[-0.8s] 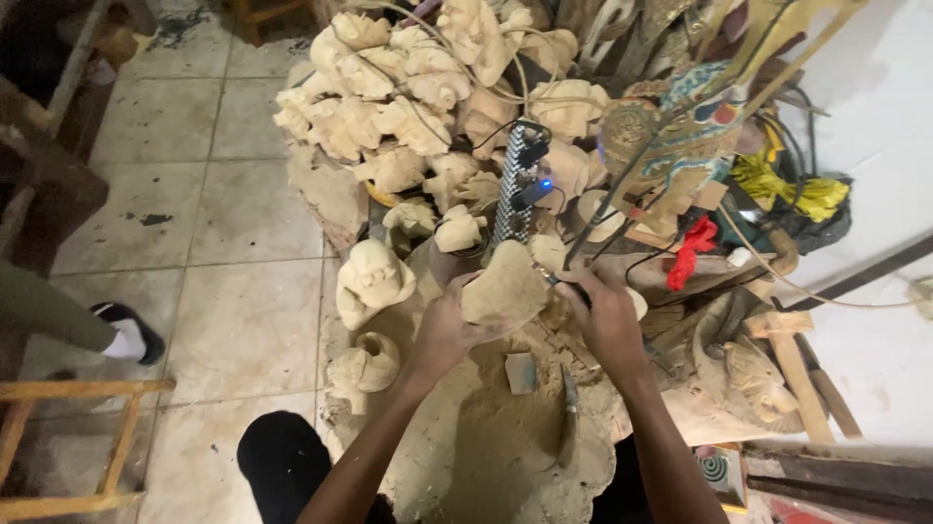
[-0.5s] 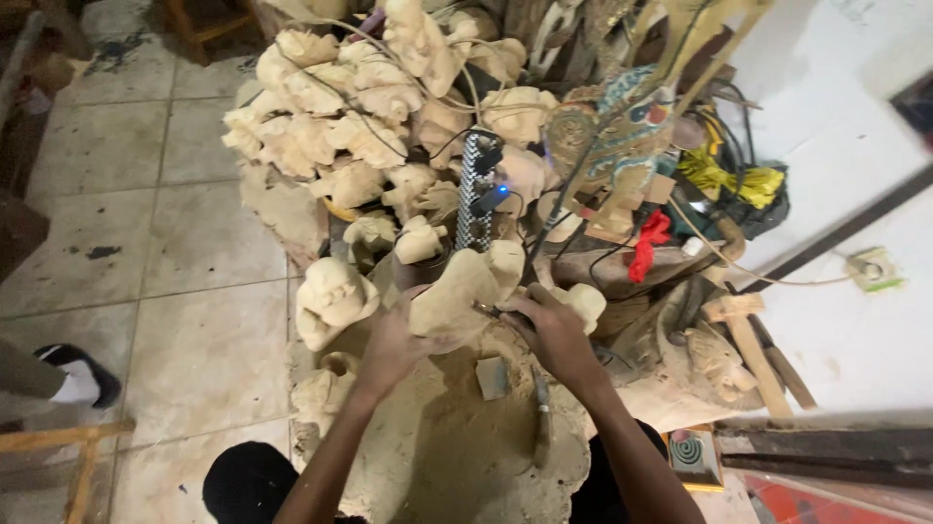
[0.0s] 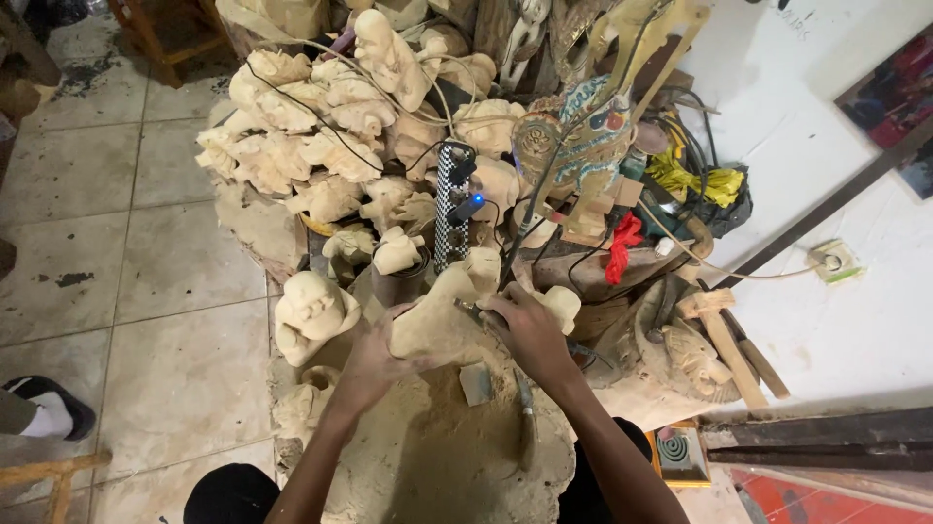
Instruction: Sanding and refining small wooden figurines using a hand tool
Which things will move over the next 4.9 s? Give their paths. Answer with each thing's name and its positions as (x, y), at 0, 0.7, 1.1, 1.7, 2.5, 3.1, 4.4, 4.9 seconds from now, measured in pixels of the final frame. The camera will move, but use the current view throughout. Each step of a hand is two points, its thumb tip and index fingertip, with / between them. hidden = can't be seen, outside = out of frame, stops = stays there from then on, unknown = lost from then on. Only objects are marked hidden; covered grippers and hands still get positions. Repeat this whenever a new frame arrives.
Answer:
handheld rotary sanding tool: (487, 316) (493, 297) (491, 297) (497, 300) (493, 361) (493, 362) (486, 334) (473, 353)
left hand: (430, 366)/(406, 314) (443, 373)/(424, 308) (442, 373)/(424, 311) (428, 370)/(417, 310) (424, 355)/(423, 302) (423, 356)/(415, 299) (446, 370)/(425, 307) (441, 360)/(427, 302)
right hand: (485, 312)/(492, 316) (480, 287)/(488, 286) (487, 292)/(491, 290) (492, 296)/(496, 295) (482, 359)/(490, 360) (487, 360)/(495, 359) (477, 334)/(482, 333) (470, 352)/(457, 342)

